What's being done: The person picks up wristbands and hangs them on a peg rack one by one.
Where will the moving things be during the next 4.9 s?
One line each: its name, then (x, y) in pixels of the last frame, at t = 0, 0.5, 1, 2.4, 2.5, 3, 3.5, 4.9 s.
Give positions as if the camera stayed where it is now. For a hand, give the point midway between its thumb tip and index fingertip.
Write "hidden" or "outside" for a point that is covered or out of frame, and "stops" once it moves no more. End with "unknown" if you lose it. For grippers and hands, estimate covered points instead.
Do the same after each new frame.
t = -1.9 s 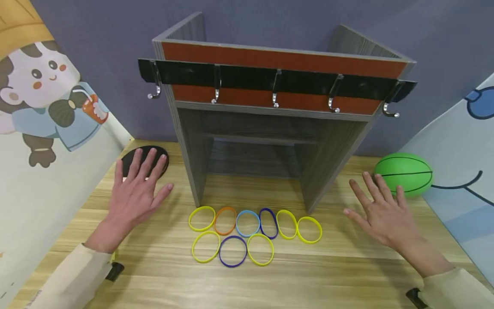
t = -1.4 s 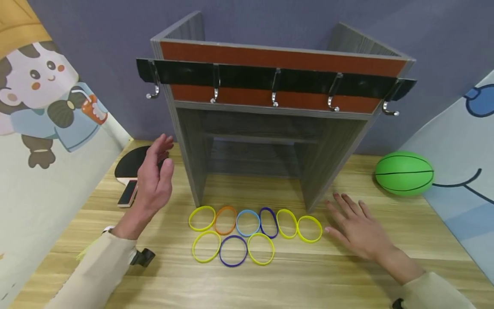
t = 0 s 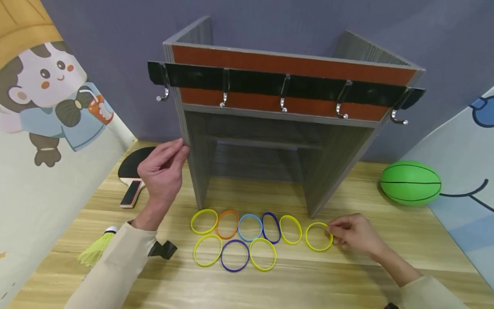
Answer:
yellow silicone wristband: (319, 237) (321, 229) (312, 213) (231, 157) (222, 154) (181, 129) (173, 111) (172, 115)
right hand: (331, 232) (339, 228) (334, 218) (256, 167) (249, 163) (211, 141) (202, 126) (198, 126)

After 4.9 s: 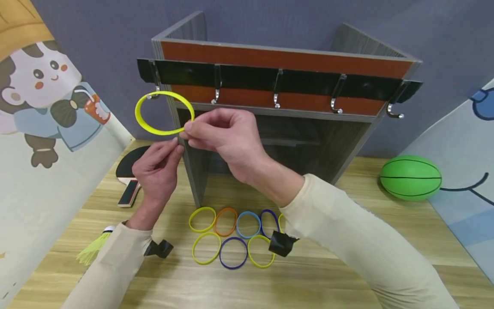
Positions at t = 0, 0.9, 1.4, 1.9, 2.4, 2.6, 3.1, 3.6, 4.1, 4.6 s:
yellow silicone wristband: (282, 222) (282, 222) (282, 222) (282, 222) (282, 222) (282, 222) (282, 222) (282, 222) (291, 227) (290, 227)
right hand: (190, 124) (204, 133) (220, 151) (238, 182) (264, 203) (272, 218) (293, 231) (301, 230) stops

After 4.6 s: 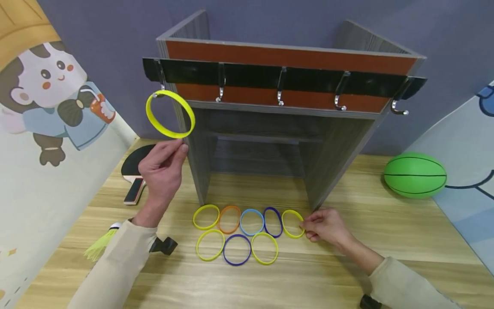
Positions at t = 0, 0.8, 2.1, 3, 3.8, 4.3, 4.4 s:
yellow silicone wristband: (293, 223) (298, 223) (298, 205) (271, 178) (252, 141) (239, 119) (238, 115)
right hand: (305, 227) (313, 221) (318, 213) (293, 187) (277, 153) (266, 133) (264, 129)

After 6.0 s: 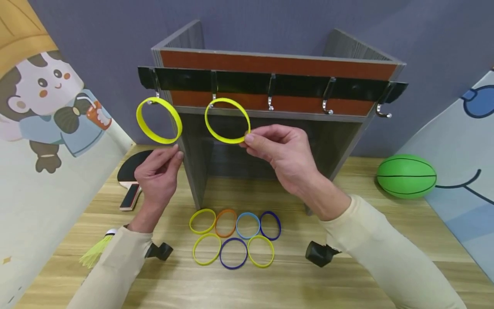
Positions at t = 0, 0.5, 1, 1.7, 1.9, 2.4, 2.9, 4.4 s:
yellow silicone wristband: (228, 121) (215, 123) stops
right hand: (250, 135) (256, 146) (268, 177) (285, 211) (289, 218) (290, 226) (285, 226) (290, 222)

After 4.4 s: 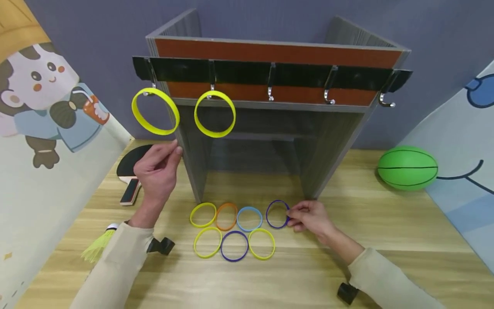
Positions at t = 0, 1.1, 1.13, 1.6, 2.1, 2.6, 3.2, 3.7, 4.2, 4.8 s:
dark blue silicone wristband: (278, 215) (285, 184) (285, 184) (282, 164) (275, 147) (271, 129) (271, 110) (269, 115) (269, 117) (266, 118)
right hand: (291, 216) (301, 192) (301, 191) (300, 175) (295, 157) (294, 139) (293, 122) (289, 126) (287, 129) (290, 132)

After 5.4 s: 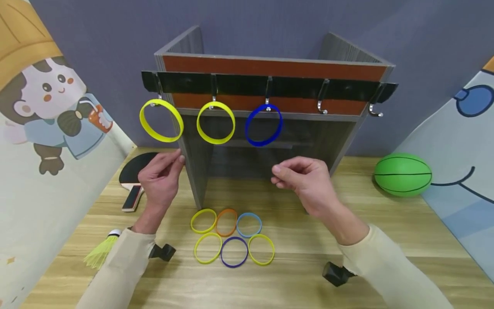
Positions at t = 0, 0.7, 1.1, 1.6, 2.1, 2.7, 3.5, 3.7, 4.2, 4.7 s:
yellow silicone wristband: (261, 250) (261, 250) (261, 250) (261, 250) (261, 250) (262, 251) (266, 252) (268, 253) (273, 247) (283, 238)
right hand: (279, 170) (277, 201) (278, 209) (275, 229) (273, 247) (273, 249) (279, 247) (281, 247) (289, 242) (301, 232)

